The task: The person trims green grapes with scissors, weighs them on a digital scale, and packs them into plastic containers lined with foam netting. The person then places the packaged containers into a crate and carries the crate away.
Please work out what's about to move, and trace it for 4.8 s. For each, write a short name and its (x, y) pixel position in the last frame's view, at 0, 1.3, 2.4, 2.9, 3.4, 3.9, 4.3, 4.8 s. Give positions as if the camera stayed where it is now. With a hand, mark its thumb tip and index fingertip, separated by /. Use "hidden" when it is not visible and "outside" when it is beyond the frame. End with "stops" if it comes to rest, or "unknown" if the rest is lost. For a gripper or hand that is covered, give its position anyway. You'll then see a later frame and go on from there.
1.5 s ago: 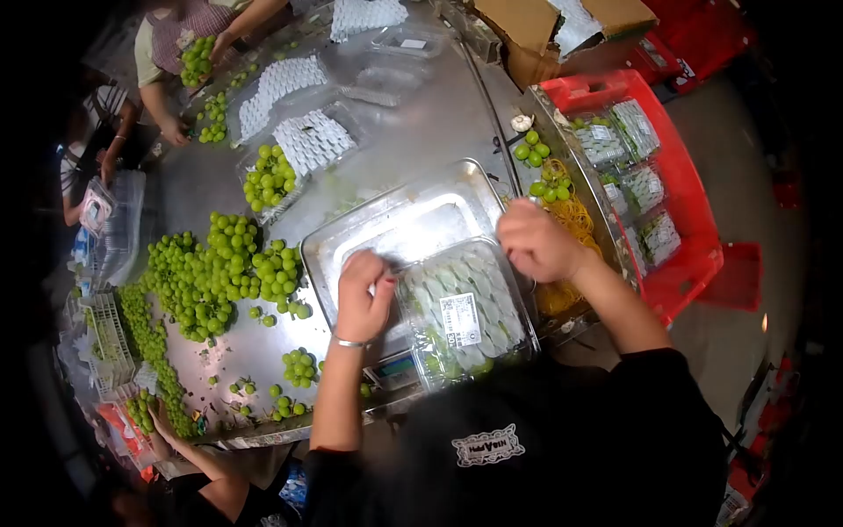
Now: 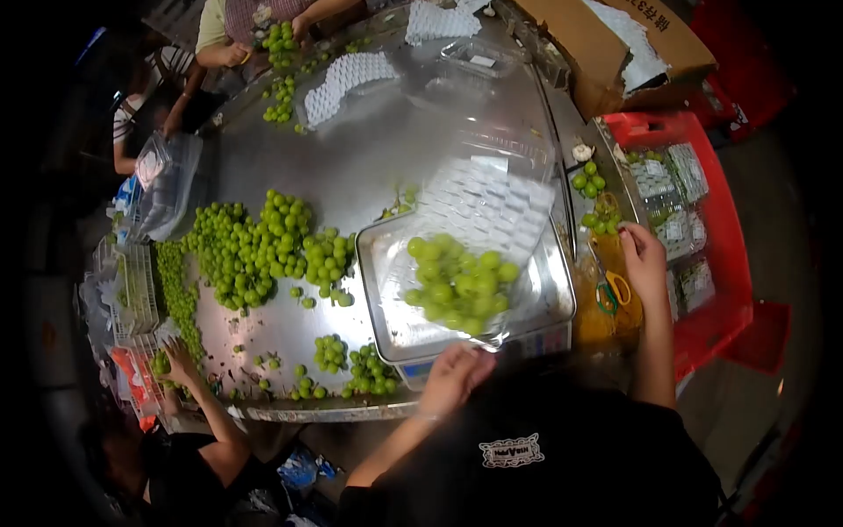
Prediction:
left hand: (472, 353)/(481, 349) (331, 337)/(326, 334) (313, 358)/(308, 349) (294, 382)/(293, 379) (345, 310)/(329, 297) (387, 318)/(382, 306) (383, 283)/(374, 266) (412, 333)/(411, 317)
right hand: (631, 233)/(628, 230) (525, 357)/(518, 324) (567, 305)/(559, 281) (526, 273)/(509, 246) (600, 276)/(602, 266) (571, 246)/(566, 236) (541, 207)/(537, 198) (527, 131)/(502, 147)

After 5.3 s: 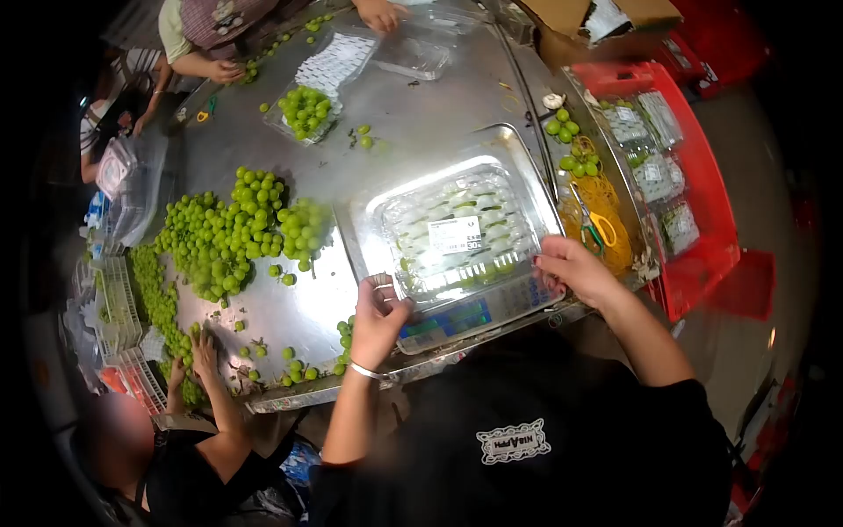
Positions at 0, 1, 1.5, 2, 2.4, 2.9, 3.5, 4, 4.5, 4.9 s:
clear clamshell container of grapes with foam netting: (456, 235) (501, 254) (480, 276) (693, 185) (693, 171) (691, 166) (683, 172) stops
clear clamshell container of grapes with foam netting: (320, 90) (320, 90) (320, 90) (320, 90) (320, 90) (331, 110) (461, 185) (448, 191) (433, 192) (418, 219)
left hand: (408, 304)/(396, 285) (445, 227)/(428, 211) (392, 275)/(393, 280) (277, 166)/(265, 172) (298, 158)/(307, 161) (299, 170)/(304, 162) (484, 298)/(493, 288) (268, 379)/(273, 366) (259, 405)/(261, 398) (289, 363)/(287, 362)
right hand: (541, 257)/(542, 258) (591, 198)/(591, 199) (537, 237)/(529, 233) (688, 227)/(682, 213) (703, 187)/(701, 189) (694, 187)/(703, 189) (678, 185)/(684, 181) (650, 216)/(634, 203) (491, 193)/(486, 158) (507, 212)/(500, 184)

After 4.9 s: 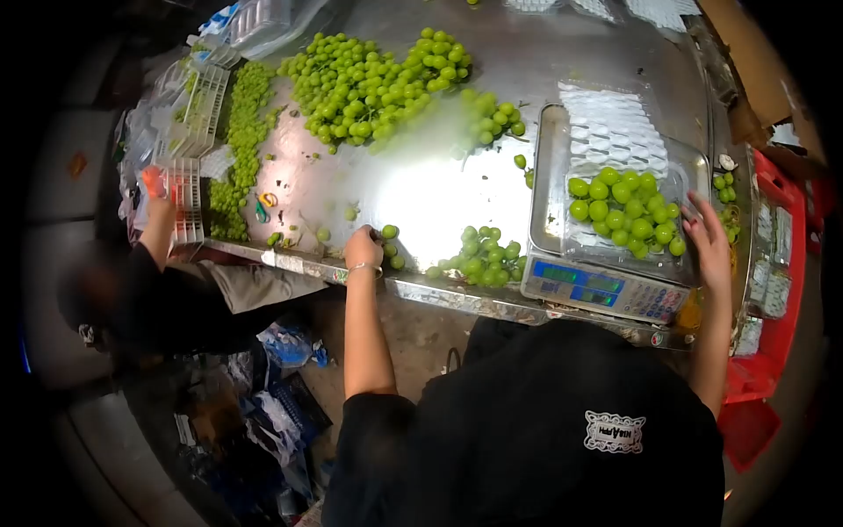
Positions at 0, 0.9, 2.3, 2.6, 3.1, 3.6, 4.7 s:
scissors with green and yellow handles: hidden (711, 279) (733, 286) (731, 298) (727, 295) (713, 306) (722, 268)
small bunch of darker green grapes: (485, 257) (485, 257) (463, 223) (407, 205) (404, 53) (402, 61) hidden
left hand: (377, 239)/(375, 238) (444, 229)/(440, 217) (454, 237)/(452, 209) (393, 209)/(388, 194) (373, 56)/(391, 39) (370, 79)/(388, 61) (340, 217)/(329, 210)
right hand: (694, 222)/(695, 197) (712, 289)/(722, 274) (735, 274)/(742, 265) (735, 284)/(741, 277) (735, 283)/(740, 275) (723, 290)/(727, 286) (729, 256)/(736, 246)

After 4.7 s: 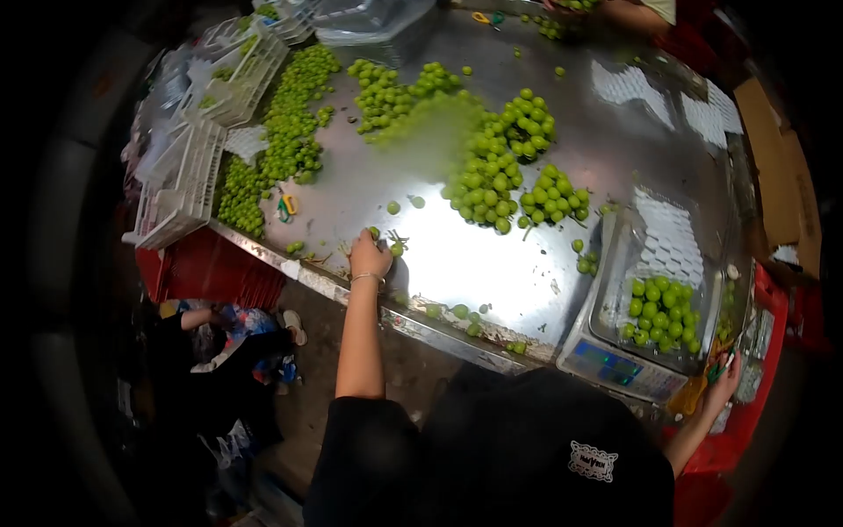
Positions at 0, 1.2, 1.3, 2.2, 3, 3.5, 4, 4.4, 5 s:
scissors with green and yellow handles: (721, 362) (728, 358) (728, 360) (737, 350) (733, 352) (733, 369) (731, 370) (731, 361) (739, 370)
left hand: (386, 248)/(374, 238) (463, 275)/(455, 257) (459, 278)/(453, 253) (538, 263)/(548, 249) (525, 287)/(532, 289) (412, 261)/(408, 273) (455, 268)/(448, 260) (498, 340)/(505, 339) (573, 215)/(571, 186)
right hand: (728, 354)/(733, 346) (730, 355)/(736, 347) (729, 358)/(735, 349) (737, 342)/(743, 333) (735, 347)/(739, 336) (732, 371)/(738, 362) (733, 367)/(740, 358) (731, 360)/(736, 351) (738, 367)/(745, 351)

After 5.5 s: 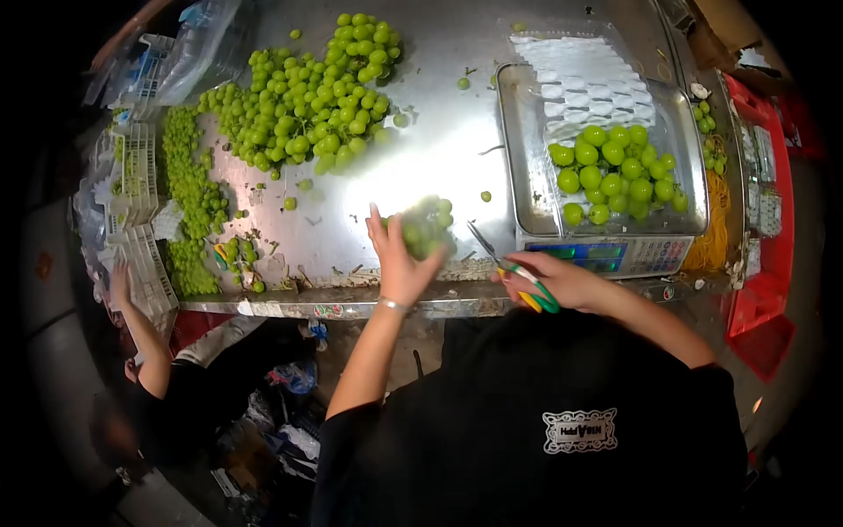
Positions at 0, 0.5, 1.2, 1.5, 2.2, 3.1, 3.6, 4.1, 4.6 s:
scissors with green and yellow handles: (516, 274) (476, 270) (460, 257) (469, 276) (711, 245) (697, 229) (747, 256) (716, 278) (715, 242)
small bunch of green grapes: (427, 227) (430, 225) (434, 220) (441, 221) (513, 224) (587, 162) (456, 222) (566, 181) (596, 169)
left hand: (439, 249)/(419, 212) (418, 251)/(391, 234) (438, 251)/(412, 246) (440, 254)/(415, 247) (551, 248)/(554, 245) (647, 155)/(633, 147) (496, 222)/(501, 204) (620, 167)/(622, 161) (668, 149)/(671, 138)
right hand: (504, 279)/(503, 286) (460, 278)/(487, 280) (448, 238)/(448, 268) (452, 268)/(462, 285) (716, 243)/(721, 239) (703, 220)/(686, 235) (766, 246)/(744, 240) (746, 280)/(700, 297) (737, 214)/(709, 259)

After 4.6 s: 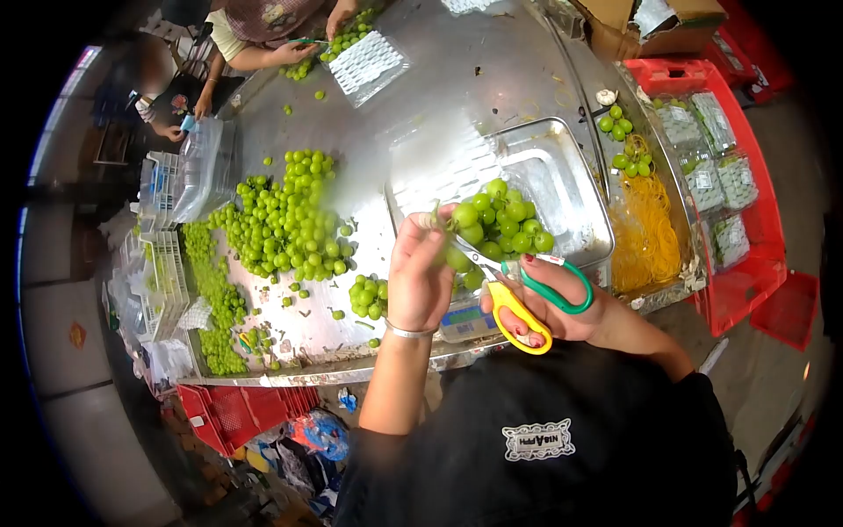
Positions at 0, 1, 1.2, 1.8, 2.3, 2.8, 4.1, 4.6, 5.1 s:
clear clamshell container of grapes with foam netting: (474, 198) (475, 203) (458, 231) (482, 246) (477, 231) (460, 253) (541, 238) (515, 252) (508, 270)
scissors with green and yellow handles: (516, 287) hidden hidden (648, 229) stops
small bunch of green grapes: (458, 244) (379, 291) (369, 297) stops
left hand: (441, 230)/(445, 217) (365, 286)/(366, 273) (368, 294)/(384, 279) (438, 305)/(434, 297) (430, 292)/(431, 294) (399, 217)/(408, 214) (503, 199)/(505, 203) (455, 205)/(454, 224) (444, 275)/(438, 263)
right hand: (526, 254)/(495, 308) (476, 92)/(481, 86) (526, 75)/(477, 121) (558, 256)/(555, 264) (551, 261)/(558, 274) (625, 198)/(627, 193) (633, 202)/(622, 167) (540, 204)/(550, 189) (567, 235)/(569, 233)

